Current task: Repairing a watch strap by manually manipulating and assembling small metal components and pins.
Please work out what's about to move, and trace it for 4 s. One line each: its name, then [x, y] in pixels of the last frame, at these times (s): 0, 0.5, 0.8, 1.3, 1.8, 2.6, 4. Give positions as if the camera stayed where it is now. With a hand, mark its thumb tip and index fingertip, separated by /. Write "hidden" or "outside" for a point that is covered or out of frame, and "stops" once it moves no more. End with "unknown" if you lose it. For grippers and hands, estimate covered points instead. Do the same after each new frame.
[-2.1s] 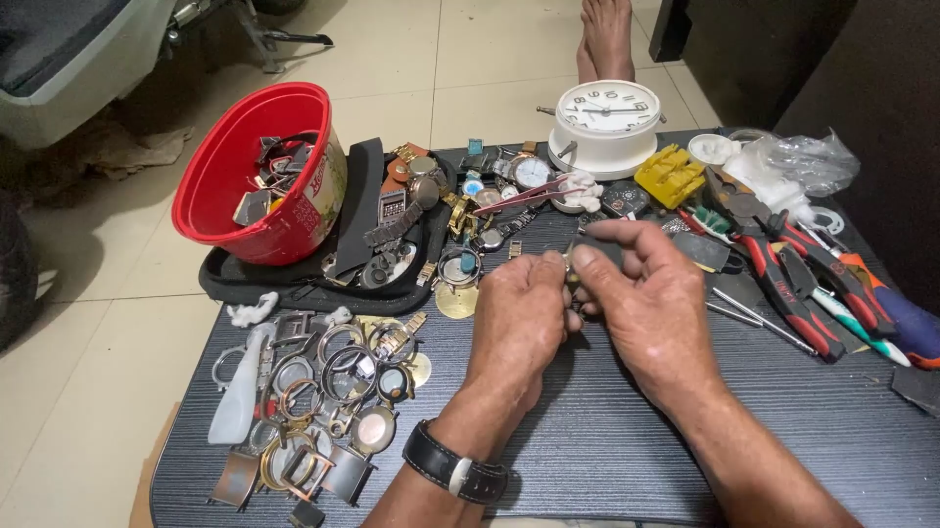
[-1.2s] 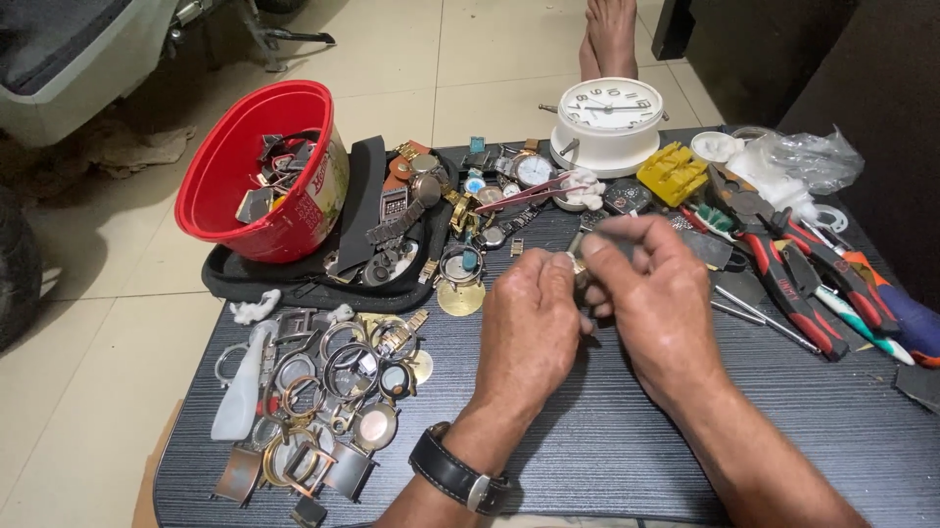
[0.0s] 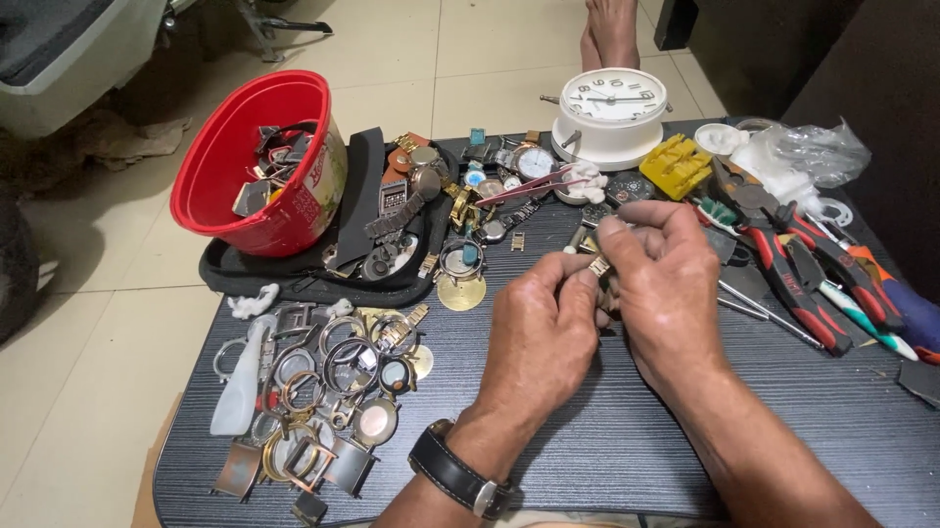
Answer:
small metal link watch strap: [598, 268] [578, 262] [595, 258] [581, 265] [575, 267] [565, 251] [594, 261]
folded dark gray sandpaper: [605, 239] [584, 257] [608, 239] [588, 255] [583, 259] [615, 238] [613, 227]
left hand: [581, 278]/[606, 272] [573, 274]/[597, 273] [577, 272]/[599, 267] [581, 279]/[592, 278] [577, 281]/[588, 274] [563, 271]/[567, 262] [577, 269]/[601, 252]
right hand: [607, 224]/[622, 209] [592, 242]/[619, 210] [615, 219]/[628, 208] [591, 235]/[614, 216] [589, 242]/[617, 216] [613, 232]/[635, 211] [607, 221]/[604, 223]

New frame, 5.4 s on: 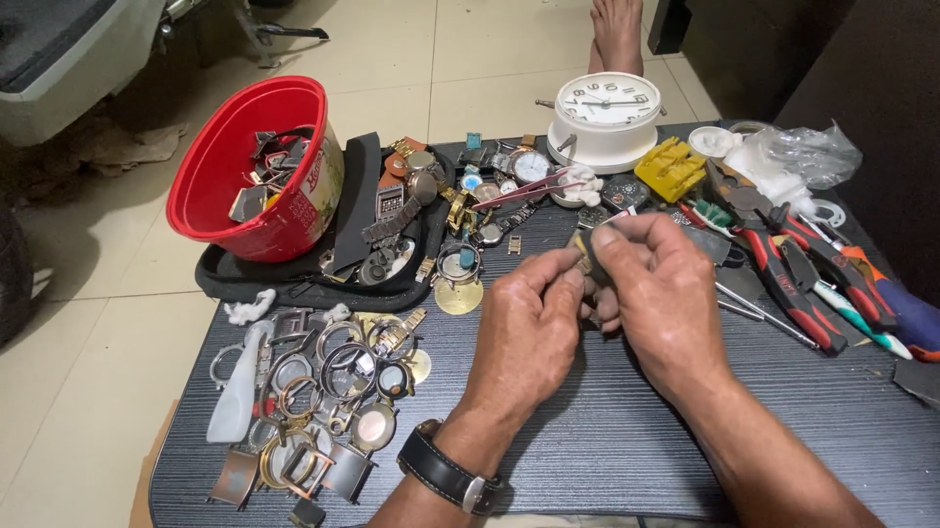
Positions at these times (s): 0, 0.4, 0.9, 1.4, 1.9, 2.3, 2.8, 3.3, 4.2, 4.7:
small metal link watch strap: [583, 265] [589, 262] [570, 259] [572, 252] [564, 259] [563, 257] [567, 258] [563, 253] [576, 247] [574, 241]
folded dark gray sandpaper: [593, 246] [600, 232] [615, 239] [600, 247] [580, 250] [580, 252] [587, 252] [581, 257] [609, 245] [597, 249]
left hand: [571, 274]/[589, 251] [573, 278]/[590, 255] [557, 270]/[572, 254] [551, 265]/[572, 256] [553, 277]/[546, 224] [556, 275]/[537, 221] [558, 270]/[570, 245] [550, 264]/[543, 229] [559, 248]/[544, 236] [551, 253]/[570, 255]
right hand: [602, 232]/[600, 230] [614, 224]/[609, 224] [641, 215]/[641, 222] [613, 227]/[614, 233] [584, 238]/[597, 240] [588, 241]/[604, 243] [601, 234]/[611, 238] [586, 247]/[596, 242] [623, 228]/[634, 225] [621, 230]/[633, 231]

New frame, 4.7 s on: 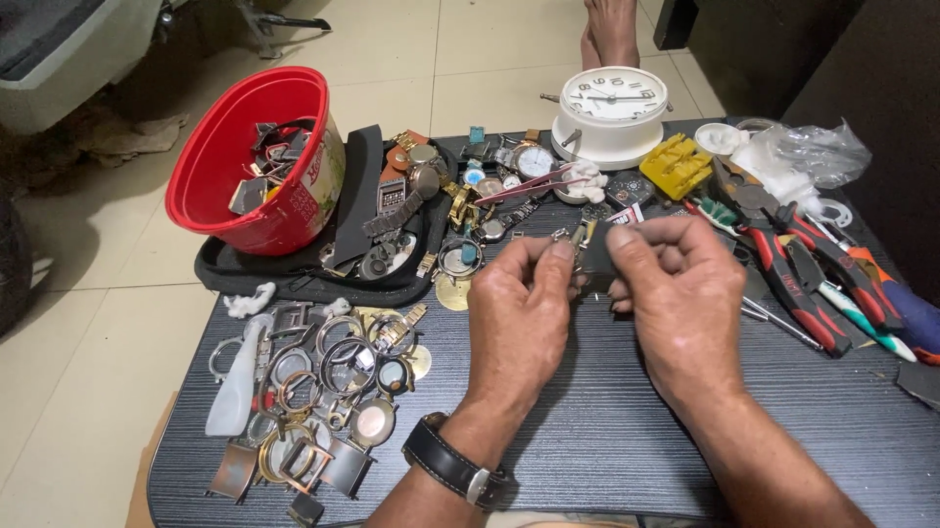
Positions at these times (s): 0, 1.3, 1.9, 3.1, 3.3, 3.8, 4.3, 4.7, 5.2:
small metal link watch strap: [577, 239] [573, 264] [599, 277] [580, 259] [573, 262] [568, 268] [585, 280] [592, 275] [583, 277]
folded dark gray sandpaper: [601, 248] [591, 263] [604, 250] [623, 235] [598, 254] [577, 259] [595, 252] [602, 246] [596, 251]
left hand: [555, 251]/[574, 254] [566, 286]/[567, 247] [574, 285]/[559, 233] [558, 276]/[578, 245] [554, 276]/[577, 244] [562, 270]/[565, 241] [569, 274]/[546, 224] stops
right hand: [625, 229]/[637, 230] [600, 244]/[617, 217] [620, 235]/[632, 213] [639, 216]/[653, 203] [602, 261]/[605, 234] [587, 243]/[589, 237] [598, 247]/[624, 209] [609, 241]/[635, 212] [600, 254]/[611, 219]

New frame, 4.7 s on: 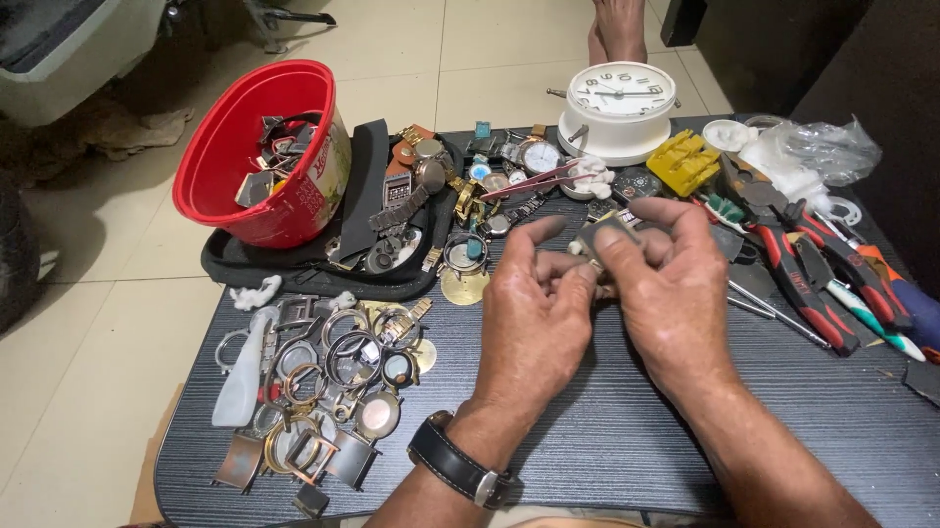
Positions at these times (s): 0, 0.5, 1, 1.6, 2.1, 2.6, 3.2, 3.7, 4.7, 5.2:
small metal link watch strap: [595, 268] [586, 271] [603, 261] [586, 250] [591, 255] [583, 252] [596, 266] [598, 267] stops
folded dark gray sandpaper: [605, 239] [599, 244] [617, 222] [612, 237] [616, 236] [603, 250] stops
right hand: [612, 235]/[638, 205] [602, 248]/[614, 213] [613, 223]/[633, 203] [599, 248]/[615, 243] [603, 244]/[620, 218] [608, 234]/[629, 238] [613, 224]/[640, 207] [610, 230]/[631, 205] stops

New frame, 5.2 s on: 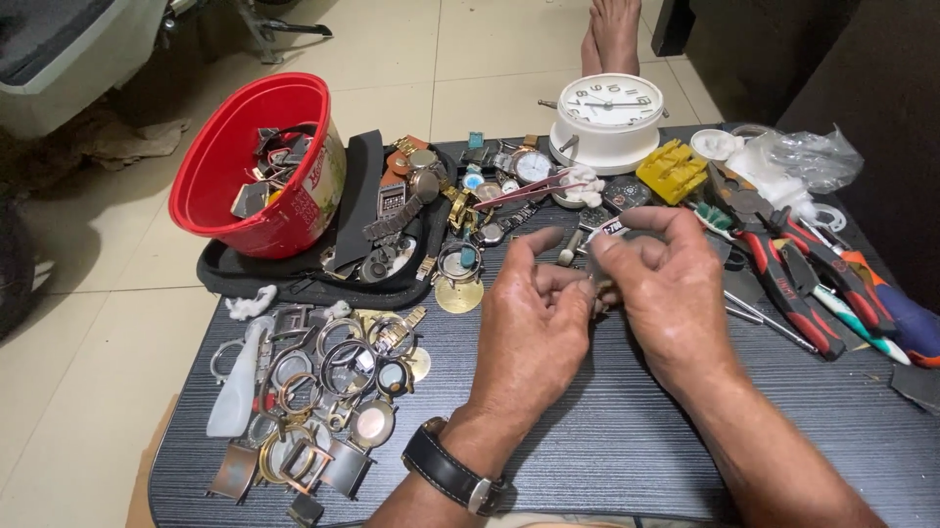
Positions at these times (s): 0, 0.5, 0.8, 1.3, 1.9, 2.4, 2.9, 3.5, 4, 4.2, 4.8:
right hand: [601, 241]/[625, 215] [587, 258]/[618, 220] [582, 255]/[615, 222] [594, 247]/[629, 215] [585, 262]/[622, 216] [599, 242]/[625, 218] [595, 263]/[611, 221] [591, 264]/[592, 239] [601, 261]/[608, 223] [604, 257]/[613, 227] [606, 249]/[624, 217]

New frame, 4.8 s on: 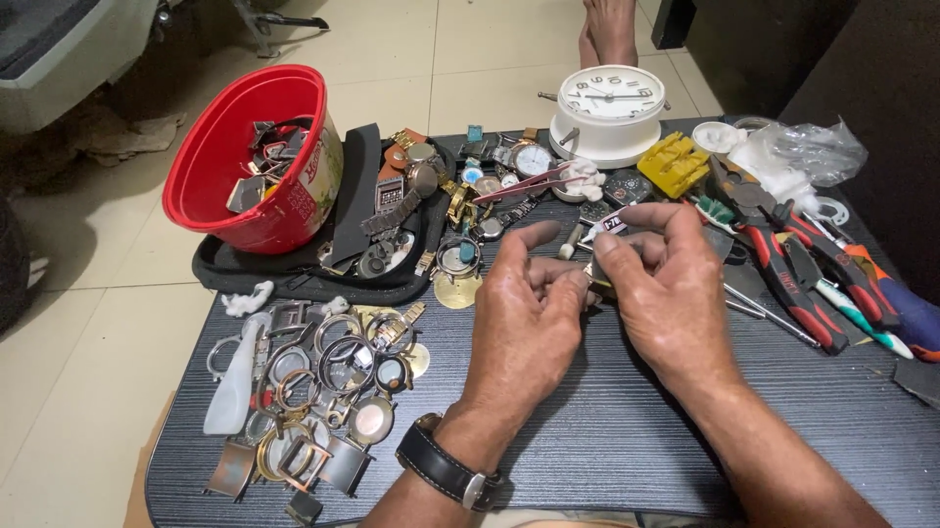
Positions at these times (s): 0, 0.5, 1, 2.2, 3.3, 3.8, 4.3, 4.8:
folded dark gray sandpaper: [601, 263] [607, 251] [598, 261] [600, 262] [595, 252] [608, 243] [603, 248] [610, 243]
left hand: [576, 284]/[556, 229] [579, 285]/[555, 228] [577, 285]/[549, 226] [578, 284]/[551, 228] [590, 282]/[563, 222] [598, 286]/[559, 223] [582, 288]/[543, 218] [588, 285]/[542, 220]
right hand: [606, 245]/[625, 213] [611, 235]/[643, 208] [602, 246]/[636, 209] [605, 248]/[628, 218] [601, 240]/[608, 228] [592, 255]/[617, 203] [589, 260]/[614, 203] [598, 253]/[622, 204]

